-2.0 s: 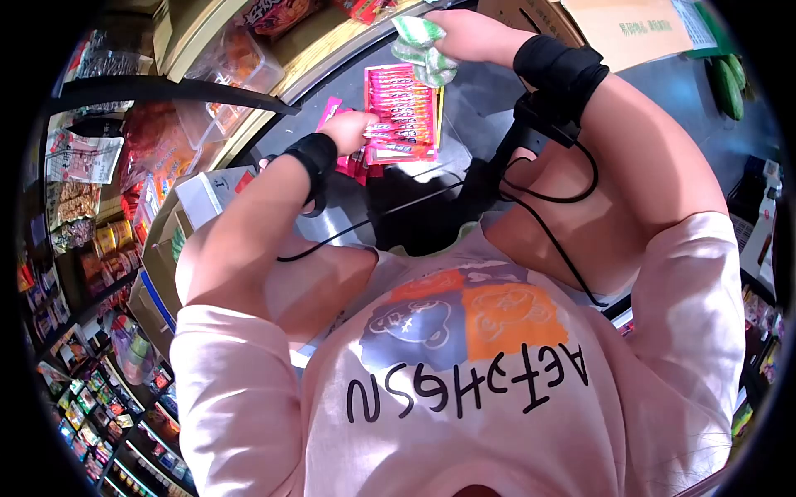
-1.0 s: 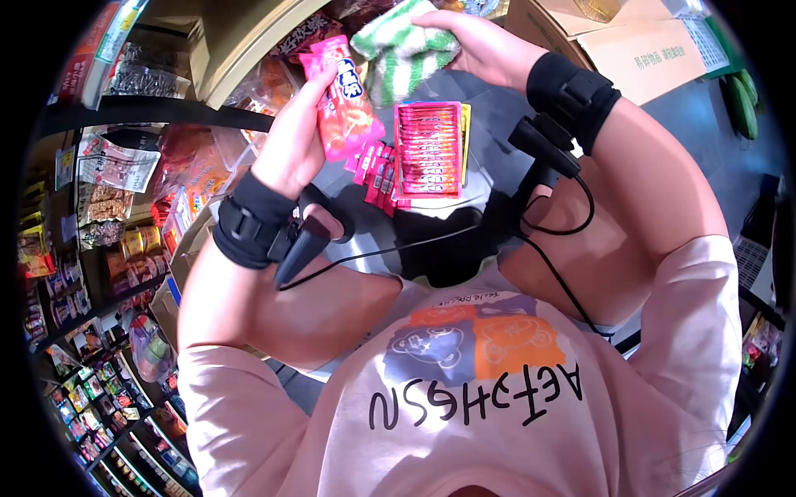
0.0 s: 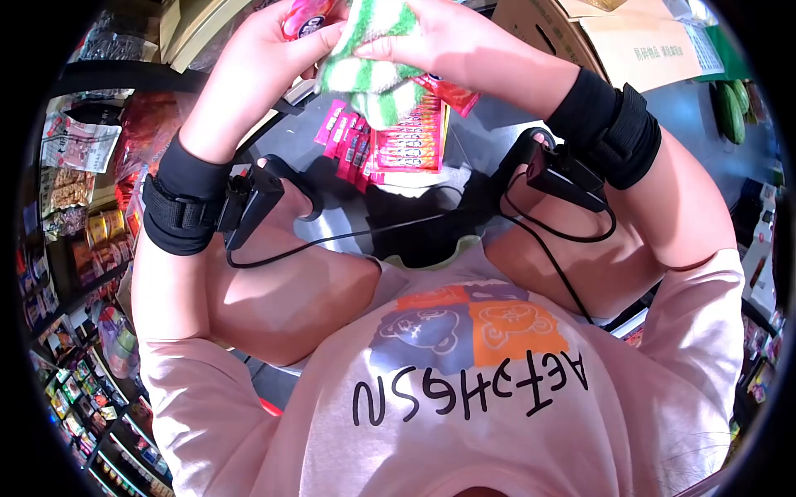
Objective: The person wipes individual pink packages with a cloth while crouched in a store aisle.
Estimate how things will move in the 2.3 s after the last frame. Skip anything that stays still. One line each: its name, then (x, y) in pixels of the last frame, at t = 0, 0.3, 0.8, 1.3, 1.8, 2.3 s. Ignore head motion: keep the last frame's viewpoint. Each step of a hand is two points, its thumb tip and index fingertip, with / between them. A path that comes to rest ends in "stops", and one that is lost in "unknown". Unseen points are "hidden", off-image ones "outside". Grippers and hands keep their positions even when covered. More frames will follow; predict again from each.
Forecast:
green and white striped cloth: (372, 60) (380, 64) (436, 43) (373, 5) outside (493, 3)
pair of pink candy packets: (326, 22) (291, 12) (199, 17) (304, 1) (370, 30) (404, 105)
left hand: (330, 33)/(333, 24) (333, 11)/(327, 7) outside/(212, 12) (344, 20)/(353, 19) (382, 37)/(392, 41) (367, 116)/(378, 105)
right hand: (373, 53)/(346, 35) (379, 44)/(340, 19) (431, 5)/outside outside/(345, 1) outside outside

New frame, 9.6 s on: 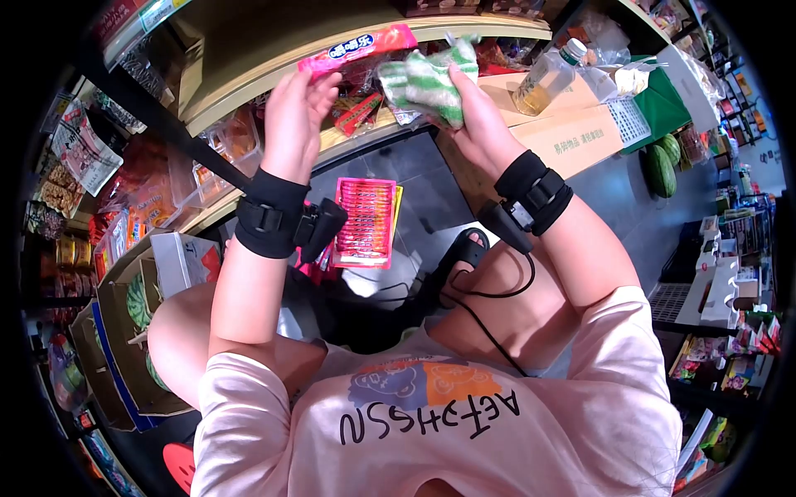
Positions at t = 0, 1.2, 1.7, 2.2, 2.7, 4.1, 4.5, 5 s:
green and white striped cloth: (425, 83) (423, 98) (417, 132) (390, 164) (376, 163) (401, 147) (426, 106) (392, 118)
pink candy packet: (357, 48) (410, 152) (359, 247) hidden hidden hidden hidden hidden
pink candy packet: hidden hidden hidden hidden hidden (354, 208) (359, 128) (364, 144)
left hand: (308, 69)/(323, 64) (413, 144)/(413, 130) (344, 247)/(352, 238) (362, 243)/(362, 241) (309, 249)/(298, 240) (352, 205)/(348, 211) (354, 125)/(364, 132) (356, 150)/(356, 173)
right hand: (452, 69)/(426, 71) (436, 77)/(428, 77) (424, 97)/(418, 90) (386, 141)/(384, 134) (372, 138)/(369, 135) (401, 117)/(400, 115) (448, 77)/(422, 89) (398, 93)/(355, 108)

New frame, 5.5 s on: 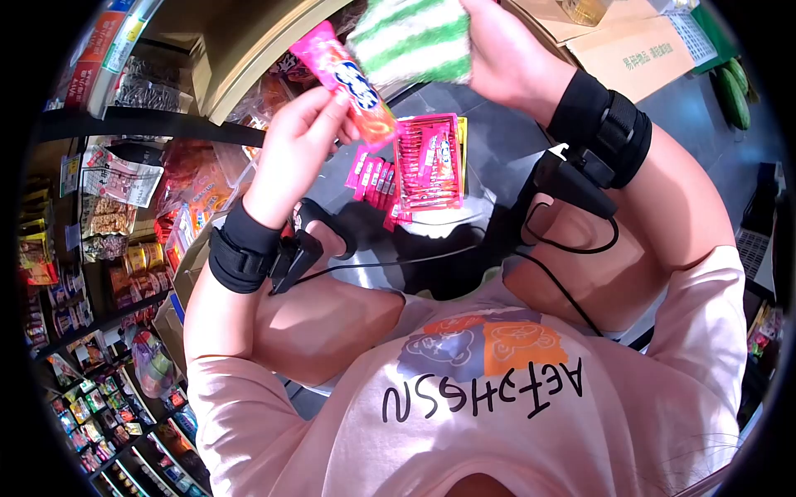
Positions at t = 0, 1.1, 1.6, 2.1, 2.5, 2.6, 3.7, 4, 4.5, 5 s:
green and white striped cloth: (410, 41) (370, 114) (411, 96) (427, 56) (386, 93) (386, 98) (485, 140) (475, 160) (487, 208) (489, 228)
pink candy packet: (350, 84) hidden (335, 86) (328, 67) (348, 94) (363, 127) (427, 189) (426, 202) (435, 205) (432, 206)
left hand: (349, 98)/(356, 118) (342, 110)/(349, 102) (286, 86)/(296, 94) (307, 100)/(328, 119) (361, 115)/(374, 136) (378, 133)/(386, 158) (405, 189)/(403, 183) (405, 198)/(404, 197) (416, 200)/(415, 199) (412, 202)/(410, 200)
right hand: outside (360, 126)/(364, 112) (399, 82)/(386, 86) outside/(411, 26) (379, 59)/(357, 87) (367, 76)/(360, 99) (481, 133)/(458, 122) (480, 151)/(467, 147) (462, 202)/(466, 189) (462, 216)/(445, 203)

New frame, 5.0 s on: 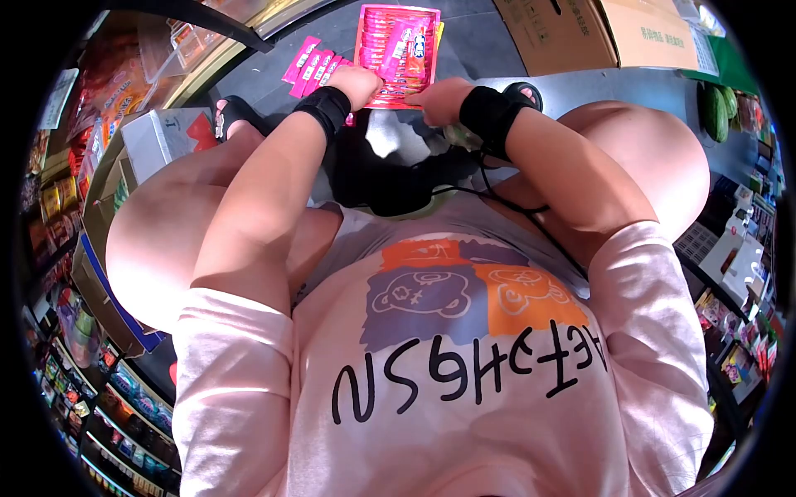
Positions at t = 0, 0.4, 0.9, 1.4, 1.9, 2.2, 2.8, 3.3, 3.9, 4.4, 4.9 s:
green and white striped cloth: (460, 137) (456, 135) (456, 130) (463, 73) (456, 16) (440, 10) outside outside outside outside outside
pink candy packet: (398, 50) (398, 50) (398, 50) (398, 50) (411, 44) (413, 47) (400, 24) outside outside outside outside
left hand: (369, 96)/(366, 93) (371, 92)/(371, 91) (377, 93)/(375, 92) (399, 71)/(381, 58) (405, 74)/(383, 53) (412, 79)/(389, 60) (391, 45)/(377, 53) outside outside outside outside
right hand: (431, 117)/(410, 101) (429, 119)/(403, 103) (434, 117)/(410, 103) (447, 39)/(452, 45) outside outside outside outside outside outside outside

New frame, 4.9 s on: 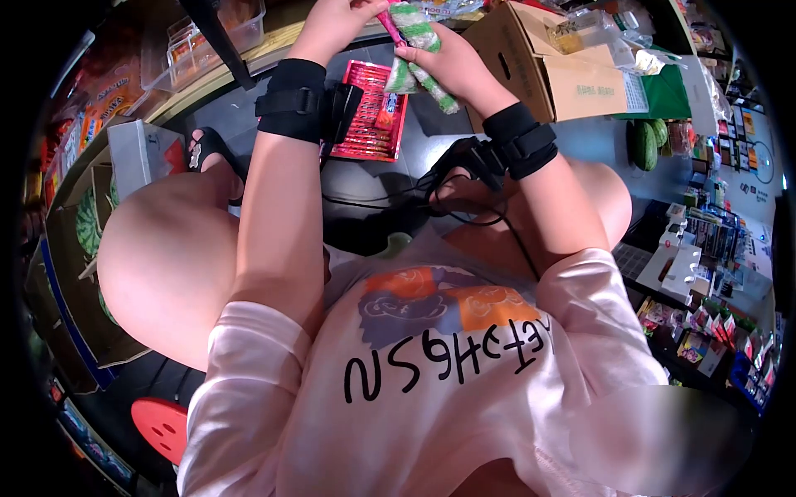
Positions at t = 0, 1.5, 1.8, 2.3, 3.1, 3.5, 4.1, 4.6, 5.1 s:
green and white striped cloth: (417, 56) (383, 129) (378, 130) (426, 132) (375, 131) (394, 158) (424, 136) (424, 135) (368, 133)
left hand: (380, 5)/(372, 8) (335, 86)/(335, 85) (348, 102)/(345, 101) (354, 123)/(355, 120) (354, 129)/(358, 118) (359, 125)/(356, 119) (356, 120)/(356, 119) (358, 129)/(358, 121) (345, 120)/(346, 92)
right hand: (401, 55)/(410, 39) (388, 132)/(385, 123) (386, 133)/(384, 129) (383, 133)/(385, 133) (383, 133)/(384, 132) (384, 136)/(387, 134) (382, 133)/(380, 124) (381, 134)/(379, 128) (376, 133)/(373, 125)

